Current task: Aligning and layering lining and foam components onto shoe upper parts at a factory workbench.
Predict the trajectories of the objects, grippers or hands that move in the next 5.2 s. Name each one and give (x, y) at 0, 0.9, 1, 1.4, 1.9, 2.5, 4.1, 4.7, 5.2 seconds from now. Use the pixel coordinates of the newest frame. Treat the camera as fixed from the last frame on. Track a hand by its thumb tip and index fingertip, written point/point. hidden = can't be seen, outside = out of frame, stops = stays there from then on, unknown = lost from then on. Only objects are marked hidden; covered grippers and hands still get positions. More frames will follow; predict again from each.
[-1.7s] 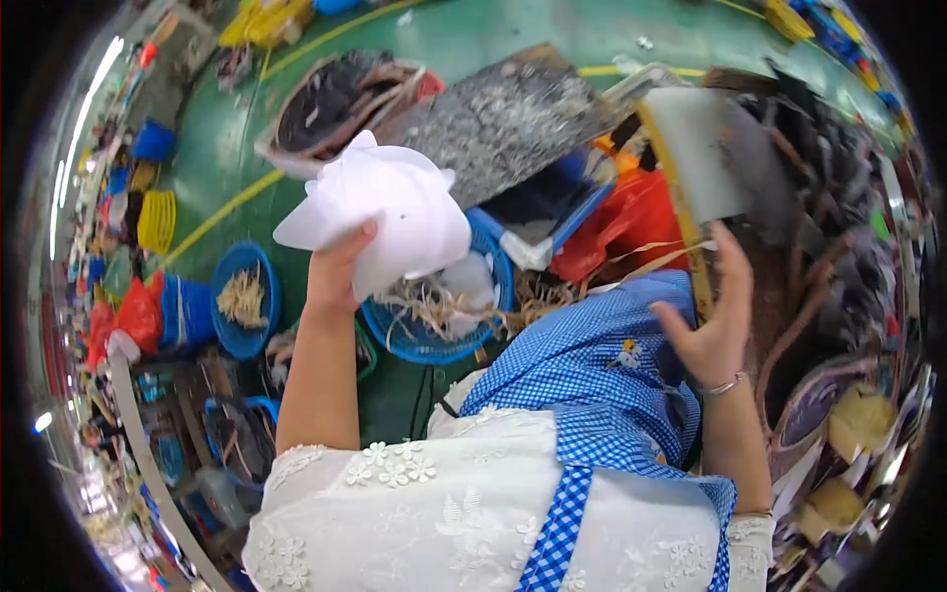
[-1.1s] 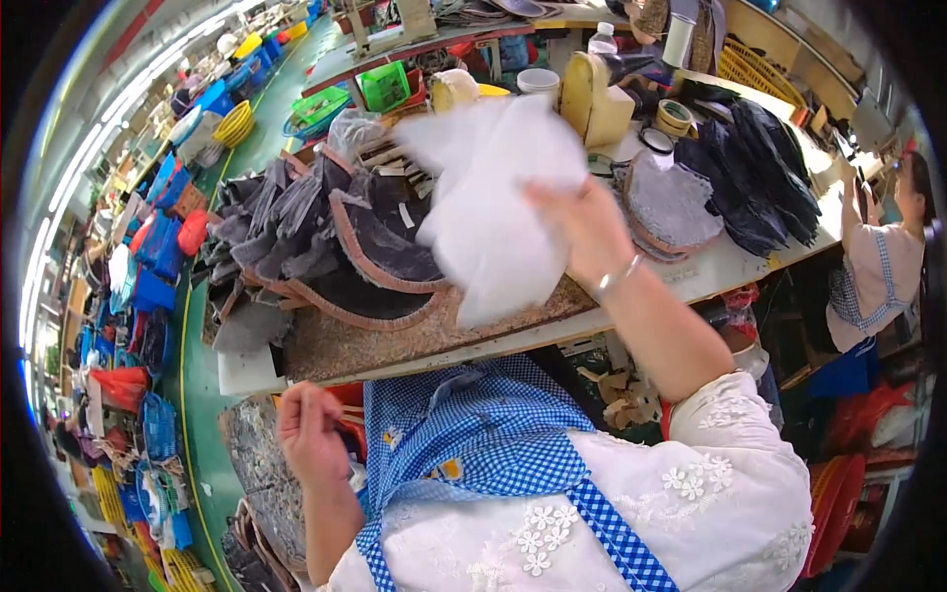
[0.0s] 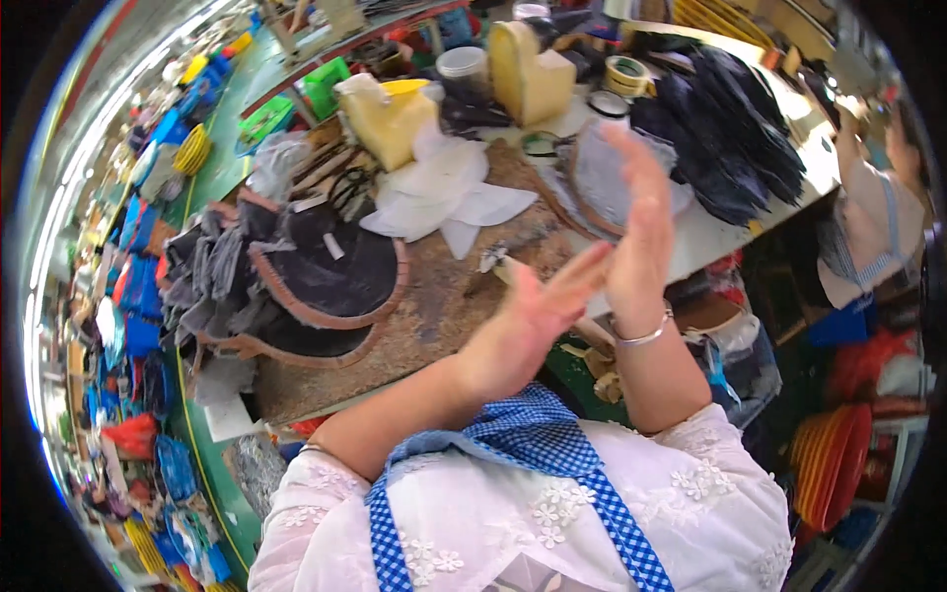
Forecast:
black fur-lined shoe upper: (333, 266) (333, 266) (333, 266) (328, 235) (333, 344) (321, 339) stops
left hand: (516, 254)/(615, 258) (322, 322)/(315, 307) (307, 326)/(301, 309) (296, 259)/(277, 231) (269, 266)/(267, 270) (296, 436)/(299, 434) (336, 374)/(330, 364) (324, 381)/(317, 370) (315, 335)/(313, 316)
right hand: (632, 209)/(628, 151) (485, 229)/(495, 200) (427, 254)/(426, 197) (332, 188)/(336, 163) (307, 295)/(290, 259) (445, 181)/(451, 156) (436, 181)/(451, 169) (439, 160)/(450, 158) (336, 333)/(319, 314)

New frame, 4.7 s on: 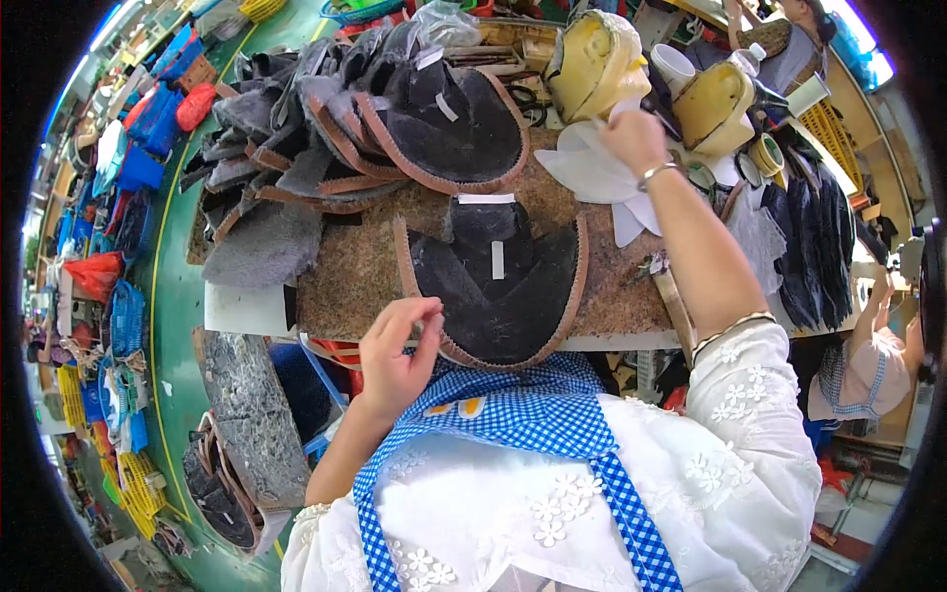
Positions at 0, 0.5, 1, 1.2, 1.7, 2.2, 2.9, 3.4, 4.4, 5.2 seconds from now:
black fur-lined shoe upper: (496, 286) (496, 286) (496, 286) (496, 286) (496, 286) (496, 286) (498, 310) (494, 312) (500, 375) (495, 291)
white crescent sheet: hidden (503, 228) (432, 264) (414, 270) (501, 324) (497, 332) (502, 360) (495, 372) hidden hidden
white crescent sheet: hidden (562, 190) (582, 206) (704, 143) hidden hidden hidden hidden hidden hidden
left hand: (434, 320)/(433, 305) (494, 273)/(492, 246) (389, 283)/(389, 286) (358, 279)/(355, 282) (463, 331)/(432, 290) (464, 254)/(439, 225) (455, 272)/(459, 233) (449, 277)/(455, 250) (435, 287)/(437, 234) (397, 227)/(410, 222)
right hand: (612, 131)/(619, 134) (526, 282)/(528, 254) (656, 206)/(657, 197) (689, 189)/(697, 179) (545, 316)/(548, 286) (529, 276)/(531, 252) (531, 262)/(524, 249) (526, 269)/(520, 254) (514, 284)/(522, 276) (539, 222)/(542, 195)

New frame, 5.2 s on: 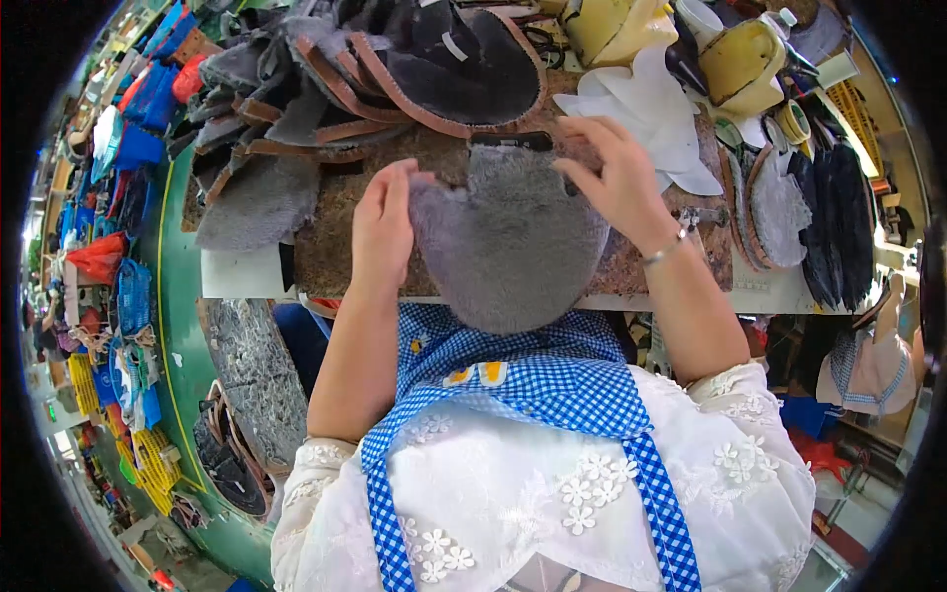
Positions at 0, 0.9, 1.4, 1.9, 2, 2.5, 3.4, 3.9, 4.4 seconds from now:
black fur-lined shoe upper: (511, 241) (513, 242) (468, 234) (507, 299) (509, 297) (827, 150) (767, 173) stops
black fur-lined shoe upper: (462, 71) (462, 71) (462, 71) (462, 71) (462, 71) (462, 71) (504, 218) (482, 212) (482, 212)
white crescent sheet: hidden hidden hidden hidden hidden hidden hidden (511, 250) (493, 274)
left hand: (400, 172)/(415, 167) (440, 215)/(439, 196) (467, 219)/(467, 193) (476, 217)/(495, 200) (468, 209)/(486, 194) (478, 70)/(458, 25) (452, 148)/(456, 95) (473, 253)/(456, 222) (461, 272)/(436, 235)
right hand: (559, 166)/(563, 137) (568, 181)/(571, 162) (550, 233)/(565, 144) (565, 206)/(555, 194) (566, 201)/(547, 177) (817, 196)/(831, 191) (680, 129)/(700, 115) (550, 251)/(556, 219) (544, 275)/(546, 253)

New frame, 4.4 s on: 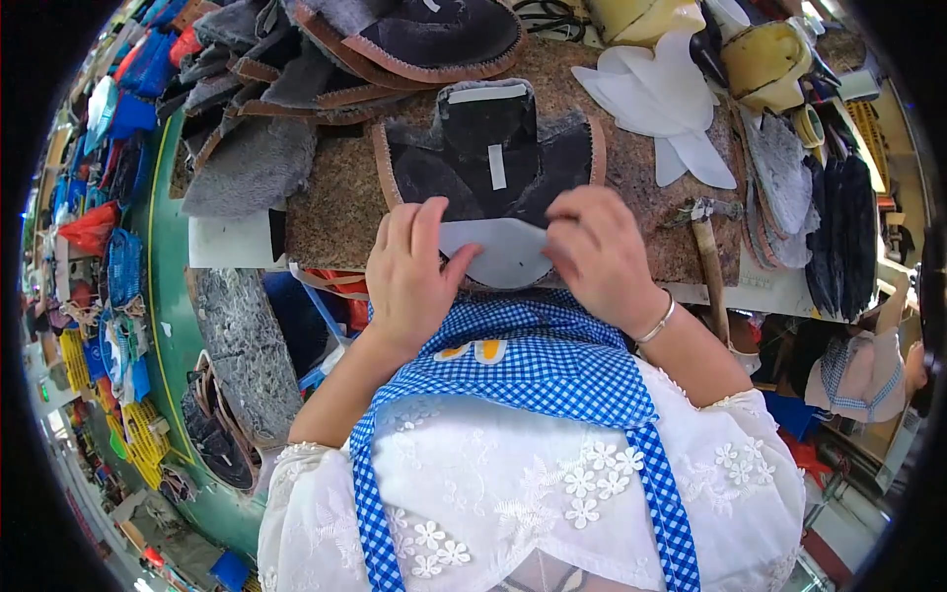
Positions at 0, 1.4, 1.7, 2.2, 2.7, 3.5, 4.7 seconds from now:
black fur-lined shoe upper: (496, 185) (496, 185) (496, 185) (501, 192) (520, 209) (517, 325) (496, 217)
white crescent sheet: (500, 250) (511, 268) (519, 246) (506, 255) (518, 270) hidden hidden
wooden-handled hammer: (707, 255) (707, 255) (707, 255) (693, 216) (727, 266) stops
left hand: (465, 246)/(442, 205) (479, 267)/(508, 241) (491, 288)/(526, 256) (441, 130)/(426, 114) (469, 155)/(477, 131) (477, 228)/(490, 209) (399, 189)/(386, 168)
right hand: (554, 255)/(559, 232) (556, 227)/(554, 216) (696, 175)/(709, 180) (670, 197)/(686, 187) (548, 145)/(536, 128) (536, 216)/(535, 180) (585, 209)/(604, 168)

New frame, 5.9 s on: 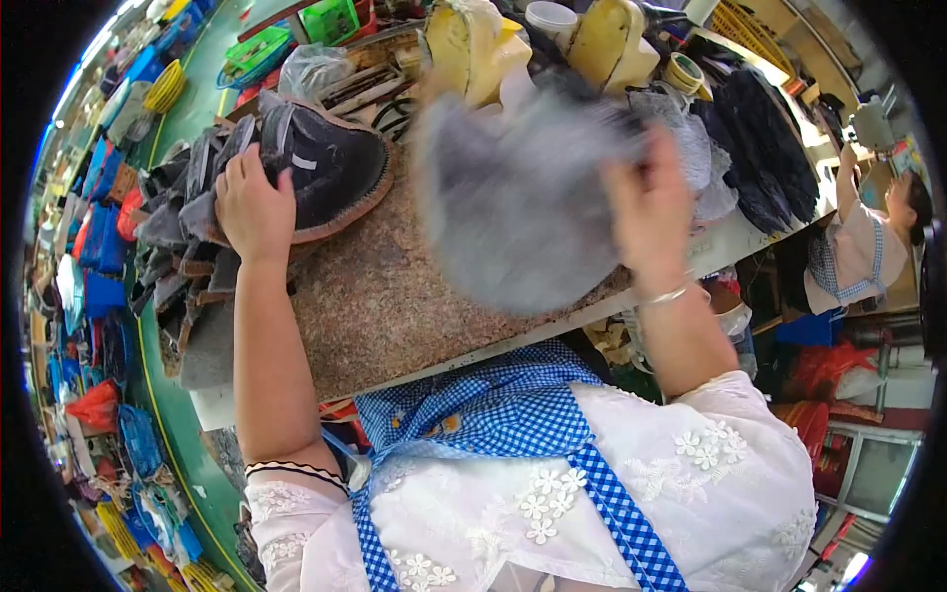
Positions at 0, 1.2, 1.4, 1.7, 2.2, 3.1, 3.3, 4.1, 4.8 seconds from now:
black fur-lined shoe upper: (525, 200) (673, 140) stops
black fur-lined shoe upper: (323, 175) (411, 336) (411, 336) (411, 336) (411, 336) (395, 325) (396, 328) (416, 419) (423, 423)
white crescent sheet: hidden (393, 277) (385, 275) (384, 297) (450, 329) (439, 358) (442, 363) hidden hidden
white crescent sheet: hidden (431, 220) (487, 183) (509, 166) hidden hidden hidden hidden hidden
left hand: (278, 171)/(254, 141) (438, 291)/(421, 254) (384, 290)/(390, 274) (365, 324)/(370, 305) (419, 345)/(386, 322) (364, 290)/(368, 256) (360, 291)/(362, 263) (350, 316)/(353, 274) (377, 320)/(383, 300)
right hand: (599, 163)/(625, 129) (445, 261)/(444, 258) (528, 173)/(525, 171) (529, 194)/(529, 173) (489, 297)/(492, 282) (430, 251)/(419, 234) (430, 261)/(416, 236) (430, 299)/(438, 288) (430, 296)/(440, 285)

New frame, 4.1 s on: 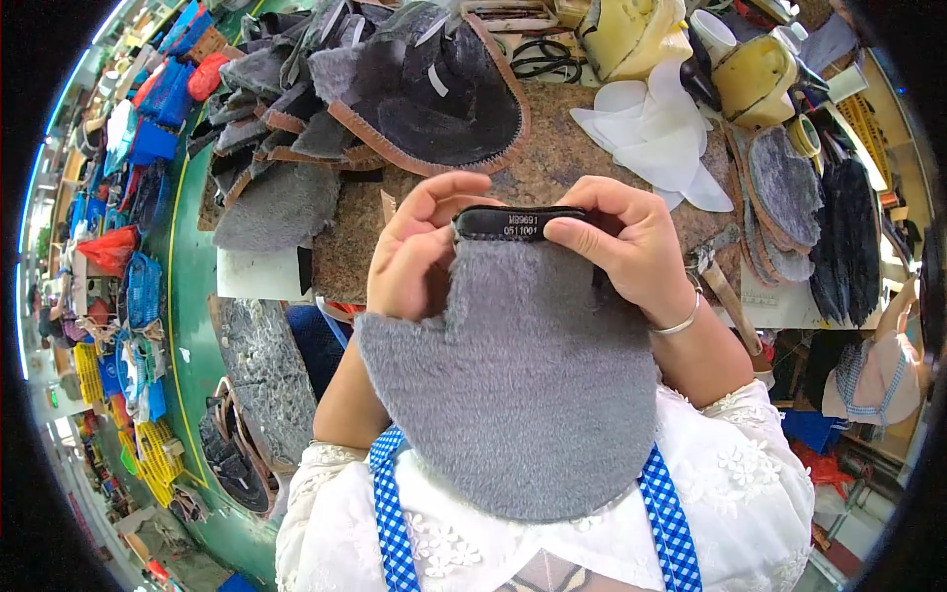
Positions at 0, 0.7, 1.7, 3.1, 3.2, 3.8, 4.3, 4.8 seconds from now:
black fur-lined shoe upper: (518, 355) (520, 362) (525, 288) (505, 219) (493, 242) (507, 297) (514, 267) (811, 165)
left hand: (456, 221)/(473, 179) (483, 235)/(492, 219) (410, 235)/(426, 230) (540, 276)/(507, 202) (527, 261)/(495, 178) (498, 231)/(521, 206) (471, 182)/(480, 185) (403, 56)/(391, 26)
right hand: (550, 234)/(558, 227) (553, 231)/(562, 224) (613, 231)/(632, 198) (519, 237)/(534, 167) (520, 286)/(526, 175) (578, 226)/(562, 193) (615, 207)/(607, 162) (794, 185)/(811, 185)

